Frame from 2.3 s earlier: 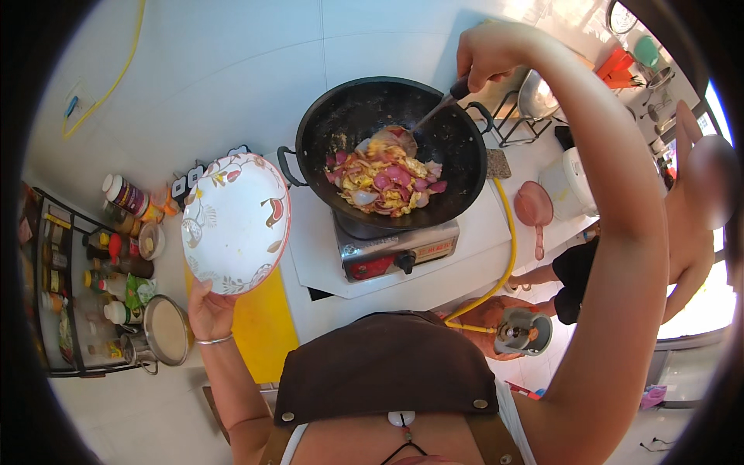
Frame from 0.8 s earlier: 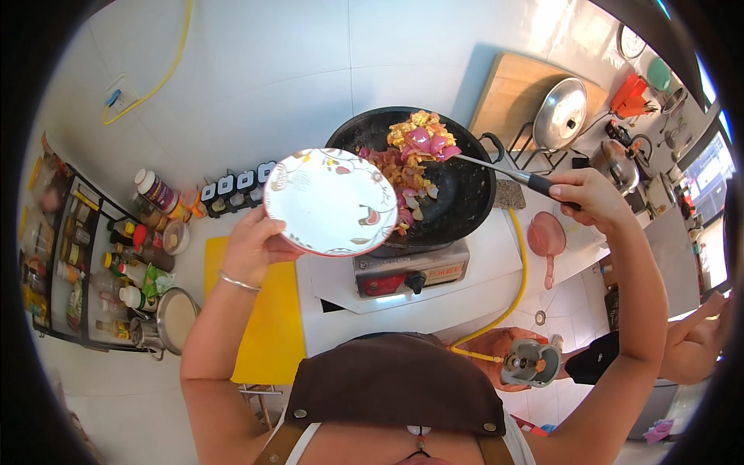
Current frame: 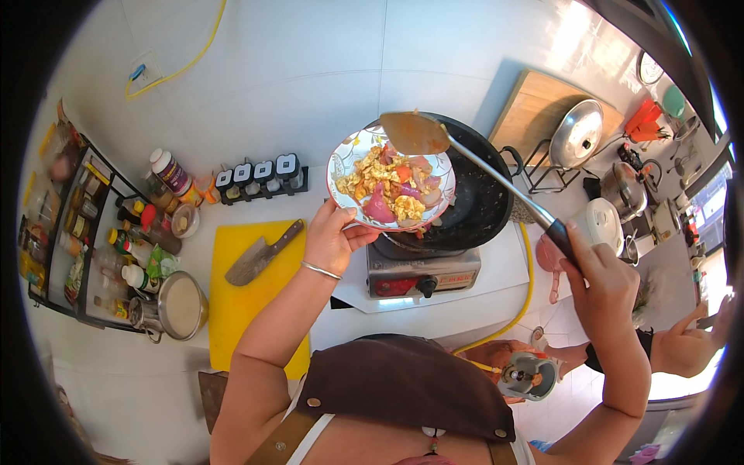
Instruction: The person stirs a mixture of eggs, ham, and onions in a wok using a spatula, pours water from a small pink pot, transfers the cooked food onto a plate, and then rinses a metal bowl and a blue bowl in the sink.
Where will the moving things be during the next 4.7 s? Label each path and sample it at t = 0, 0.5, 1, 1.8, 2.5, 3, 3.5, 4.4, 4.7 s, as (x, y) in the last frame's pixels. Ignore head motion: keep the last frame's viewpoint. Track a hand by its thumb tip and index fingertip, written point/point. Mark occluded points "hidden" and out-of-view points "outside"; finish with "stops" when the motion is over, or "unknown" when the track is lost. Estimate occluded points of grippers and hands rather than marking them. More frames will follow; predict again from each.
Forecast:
white floral plate: (391, 180) (334, 189) (309, 198) (386, 198) (382, 194) (298, 205) (303, 209) (405, 184) (392, 187)
metal spatula with black handle: (488, 172) (523, 186) (447, 191) (506, 183) (504, 158) (500, 208) (446, 185) (497, 175) (510, 153)
left hand: (350, 210)/(355, 195) (288, 226)/(293, 205) (264, 236)/(269, 217) (341, 226)/(345, 207) (339, 230)/(343, 208) (255, 250)/(257, 221) (258, 250)/(264, 225) (363, 209)/(368, 194) (346, 218)/(351, 200)
right hand: (570, 267)/(575, 229) (578, 181)/(581, 184) (489, 211)/(486, 211) (573, 236)/(563, 225) (581, 238)/(586, 214) (548, 171)/(556, 174) (498, 207)/(494, 210) (571, 253)/(576, 218) (584, 230)/(589, 197)

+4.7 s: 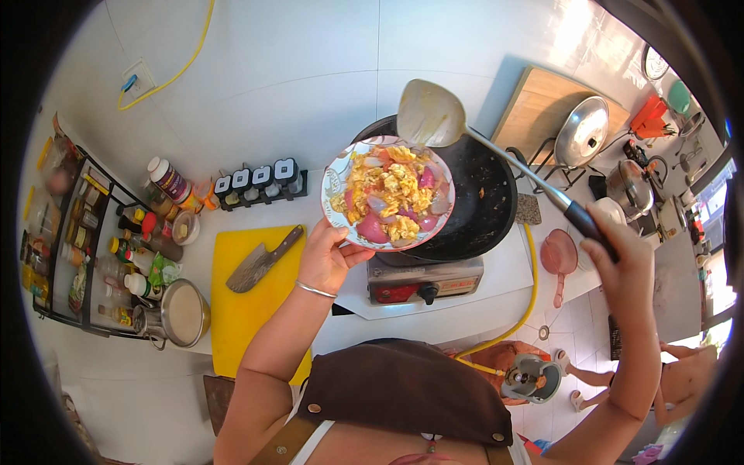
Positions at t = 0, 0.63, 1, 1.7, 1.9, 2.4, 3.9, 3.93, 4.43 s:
white floral plate: (388, 194) (313, 219) (306, 220) (298, 205) (297, 209) (354, 212) (318, 207) (314, 209) (302, 218)
metal spatula with black handle: (511, 160) (452, 158) (505, 207) (449, 193) (450, 189) (507, 173) (518, 217) (519, 221) (474, 191)
left hand: (342, 228)/(347, 208) (270, 262)/(273, 235) (261, 265)/(267, 239) (252, 240)/(262, 231) (250, 249)/(259, 232) (300, 247)/(309, 223) (266, 243)/(274, 219) (263, 244)/(271, 220) (249, 254)/(257, 227)
right hand: (589, 243)/(595, 208) (509, 159)/(509, 150) (560, 180)/(567, 183) (487, 208)/(486, 212) (495, 207)/(494, 211) (594, 218)/(590, 225) (592, 189)/(589, 188) (586, 188)/(582, 186) (534, 170)/(531, 167)

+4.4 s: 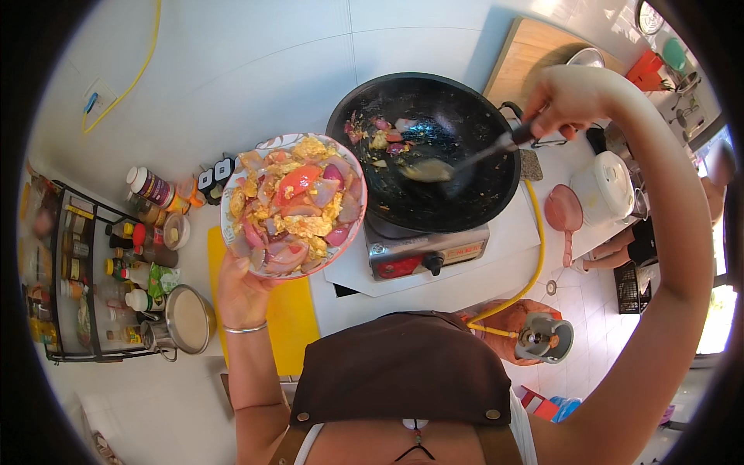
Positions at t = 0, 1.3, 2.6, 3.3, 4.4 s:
white floral plate: (294, 206) (309, 234) (309, 240) (335, 216) (323, 193)
metal spatula with black handle: (477, 157) (441, 104) (438, 152) (478, 112) (517, 135)
left hand: (244, 256)/(248, 223) (259, 287)/(263, 249) (259, 293)/(263, 254) (279, 270)/(289, 235) (272, 248)/(277, 213)
right hand: (541, 132)/(537, 128) (517, 78)/(497, 69) (507, 155)/(496, 150) (580, 164)/(571, 140) (601, 161)/(597, 141)

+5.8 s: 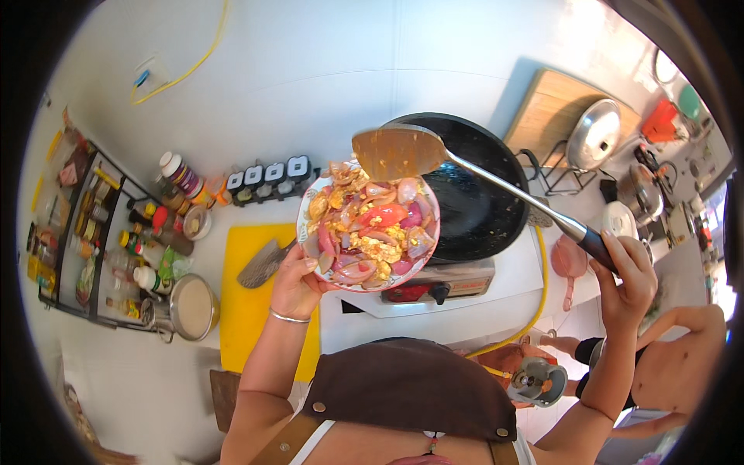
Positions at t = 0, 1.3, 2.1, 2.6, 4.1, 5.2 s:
white floral plate: (369, 227) (591, 427) outside outside outside outside
left hand: (307, 264)/(318, 239) (543, 423)/(544, 391) (566, 463)/(568, 464) outside outside outside/(460, 458)
right hand: (594, 257)/(604, 227) (547, 452)/(543, 444) outside outside outside outside

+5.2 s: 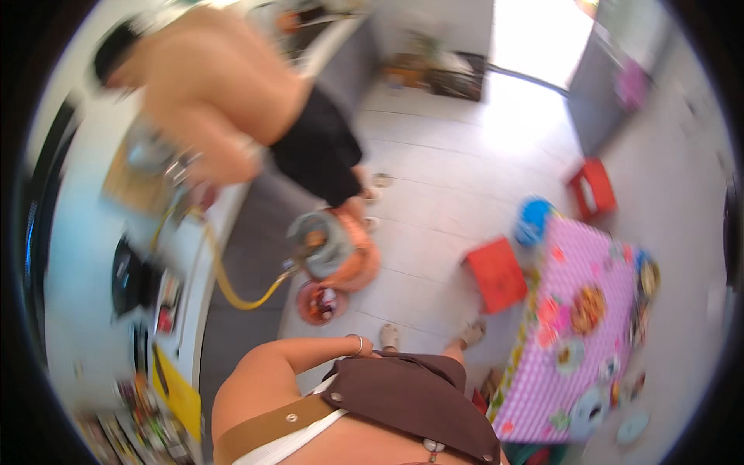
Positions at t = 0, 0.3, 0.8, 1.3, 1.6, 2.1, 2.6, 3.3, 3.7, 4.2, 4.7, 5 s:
light blue faceted bowl: (253, 114) (253, 114) (253, 114) (253, 114) (253, 114) (253, 114) (253, 114) (253, 114) (253, 114) (253, 114) (249, 135) (258, 116)
left hand: (383, 361)/(370, 352) (350, 379)/(348, 381) (326, 410)/(324, 407) (342, 440)/(346, 440) (308, 436)/(307, 434) (327, 437)/(327, 437) (283, 381)/(286, 381) (369, 292)/(365, 291) (397, 145)/(389, 146) (288, 83)/(295, 91) (255, 140)/(261, 144) (274, 121)/(266, 132)
right hand: (457, 403)/(463, 415) (412, 351)/(418, 355) (187, 439)/(222, 453) (132, 443)/(159, 451) (127, 440)/(148, 446) (118, 420)/(142, 423) (156, 444)/(190, 446) (515, 76)/(484, 138) outside outside outside (385, 24)/(385, 29)

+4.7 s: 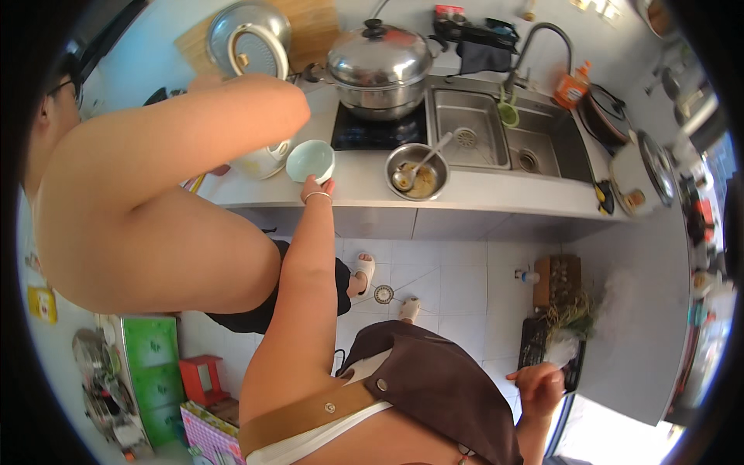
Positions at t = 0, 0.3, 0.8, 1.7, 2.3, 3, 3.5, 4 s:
light blue faceted bowl: (310, 163) (321, 173) (349, 324) (205, 396) (158, 388) (103, 279) (115, 213) (121, 192)
left hand: (310, 173)/(316, 178) (324, 198)/(314, 189) (345, 348)/(343, 327) (221, 409)/(221, 397) (171, 399)/(173, 393) (111, 292)/(114, 286) (120, 223)/(124, 221) (123, 206)/(126, 206)
right hand: (556, 376)/(530, 387) (507, 348)/(502, 344) (471, 331)/(461, 332) (96, 409)/(130, 453) (76, 319)/(76, 340) (127, 279)/(132, 279) (111, 242)/(115, 240) (111, 217)/(114, 216)

